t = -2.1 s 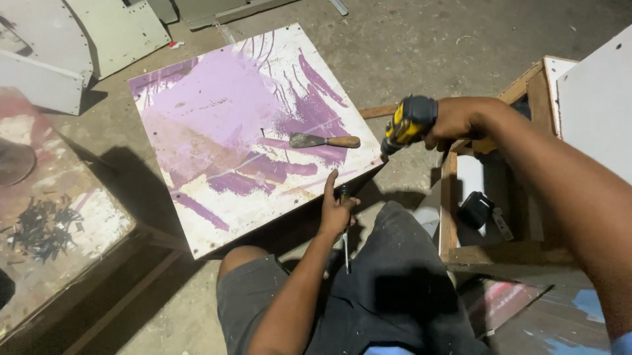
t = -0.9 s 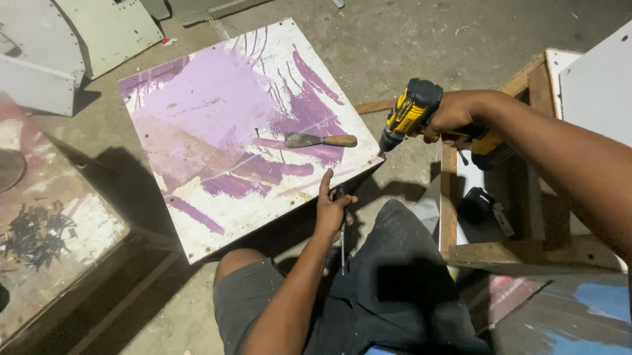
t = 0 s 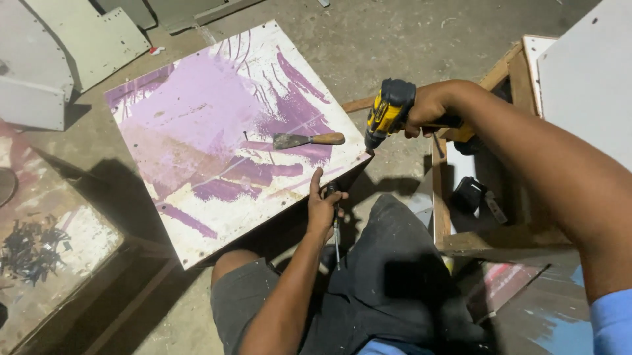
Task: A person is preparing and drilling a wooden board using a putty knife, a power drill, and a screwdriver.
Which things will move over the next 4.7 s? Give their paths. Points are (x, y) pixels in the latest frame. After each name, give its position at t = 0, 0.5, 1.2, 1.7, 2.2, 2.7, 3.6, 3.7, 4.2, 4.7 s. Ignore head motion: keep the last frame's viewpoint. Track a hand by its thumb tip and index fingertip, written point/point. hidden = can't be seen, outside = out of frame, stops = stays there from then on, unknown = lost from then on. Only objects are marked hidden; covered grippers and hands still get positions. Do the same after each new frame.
yellow and black cordless drill: (393, 108) (395, 111) (390, 117) (447, 132) (450, 156) (415, 147) (379, 153) (351, 155) (270, 129) (262, 116)
black and yellow screwdriver: (335, 215) (335, 215) (330, 218) hidden hidden hidden (259, 243) (254, 250) (223, 232) (223, 222)
left hand: (338, 194)/(317, 170) (337, 193)/(317, 170) (335, 199)/(315, 175) (363, 199)/(350, 166) (369, 199)/(367, 157) (267, 247)/(248, 204) (268, 212)/(262, 201) (259, 217)/(253, 207) (191, 212)/(192, 197) (206, 204)/(194, 195)
right hand: (411, 137)/(410, 132) (408, 137)/(407, 134) (407, 146)/(400, 139) (421, 136)/(428, 134) (438, 161)/(432, 150) (408, 153)/(398, 146) (386, 164)/(364, 164) (353, 162)/(347, 170) (261, 138)/(261, 137) (260, 118)/(253, 118)

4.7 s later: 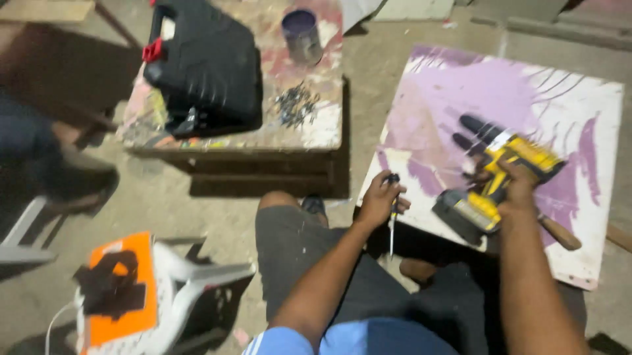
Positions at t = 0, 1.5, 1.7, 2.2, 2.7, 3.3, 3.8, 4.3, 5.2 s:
yellow and black cordless drill: (508, 163) (542, 143) (542, 143) (542, 143) (542, 143) (542, 143) (542, 143) (542, 143) (447, 113)
black and yellow screwdriver: (393, 209) (413, 186) (402, 148) (358, 119) (354, 119) (351, 120) (345, 126) (376, 135) (364, 164)
left hand: (396, 187)/(390, 172) (416, 190)/(398, 168) (408, 161)/(399, 133) (374, 147)/(380, 137) (372, 150)/(377, 140) (371, 152)/(375, 142) (369, 157)/(373, 153) (389, 164)/(385, 168) (408, 118)/(405, 91)
right hand: (501, 161)/(491, 154) (409, 181)/(414, 181) (396, 143)/(410, 142) (382, 123)/(384, 106) (379, 125)/(378, 108) (376, 128)/(376, 112) (364, 130)/(361, 120) (485, 105)/(502, 106) (448, 146)/(458, 136)

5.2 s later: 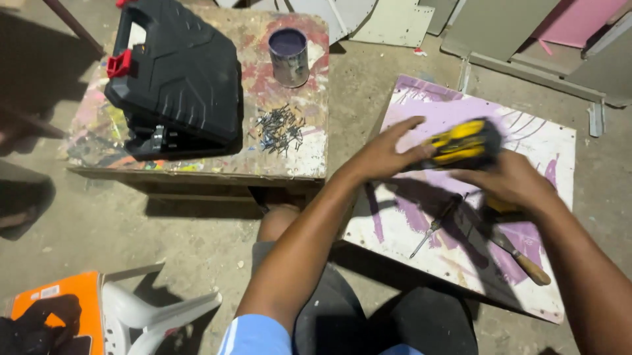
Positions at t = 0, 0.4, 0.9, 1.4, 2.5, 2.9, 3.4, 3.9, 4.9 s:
yellow and black cordless drill: (466, 148) (416, 141) (412, 141) (410, 142) (407, 148) (412, 152) (412, 150) (410, 151) (407, 152)
left hand: (431, 150)/(424, 118) (409, 150)/(407, 128) (411, 146)/(403, 126) (407, 150)/(400, 128) (383, 129)/(401, 133) (407, 126)/(413, 123) (406, 120)/(414, 122) (407, 122)/(415, 124) (403, 122)/(410, 126)
right hand: (459, 180)/(468, 170) (420, 172)/(440, 158) (410, 170)/(438, 162) (411, 171)/(435, 160) (395, 180)/(401, 180) (412, 184)/(414, 181) stops

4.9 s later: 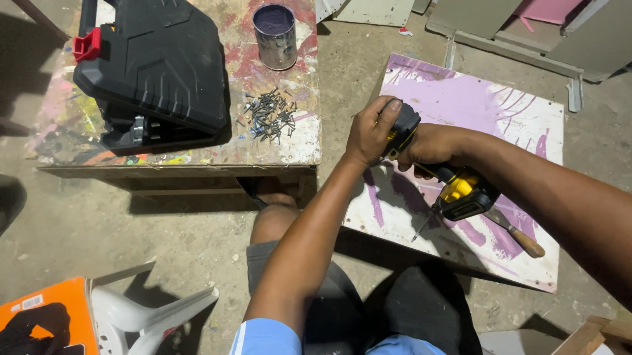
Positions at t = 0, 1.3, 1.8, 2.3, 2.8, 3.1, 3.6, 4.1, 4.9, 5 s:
yellow and black cordless drill: (403, 133) (409, 131) (480, 152) (522, 164) (518, 165) (518, 159) stops
wooden-handled putty knife: (512, 230) (512, 230) (512, 230) (512, 230) (512, 230) (570, 207) (554, 190) (381, 173) (381, 165) (381, 161)
left hand: (397, 102)/(403, 106) (406, 105)/(411, 104) (367, 158)/(370, 136) (369, 155)/(361, 154) (423, 196)/(422, 195) (378, 152)/(378, 134) (353, 173)/(349, 164) (362, 173)/(356, 163) (361, 179)/(356, 164) (361, 178)/(356, 164)
right hand: (403, 169)/(405, 161) (406, 168)/(410, 163) (473, 176)/(464, 167) (519, 186)/(535, 148) (520, 191)/(535, 155) (489, 206)/(503, 206) (507, 196)/(514, 171) (376, 168)/(378, 173) (366, 173)/(372, 175) (367, 171)/(373, 172)

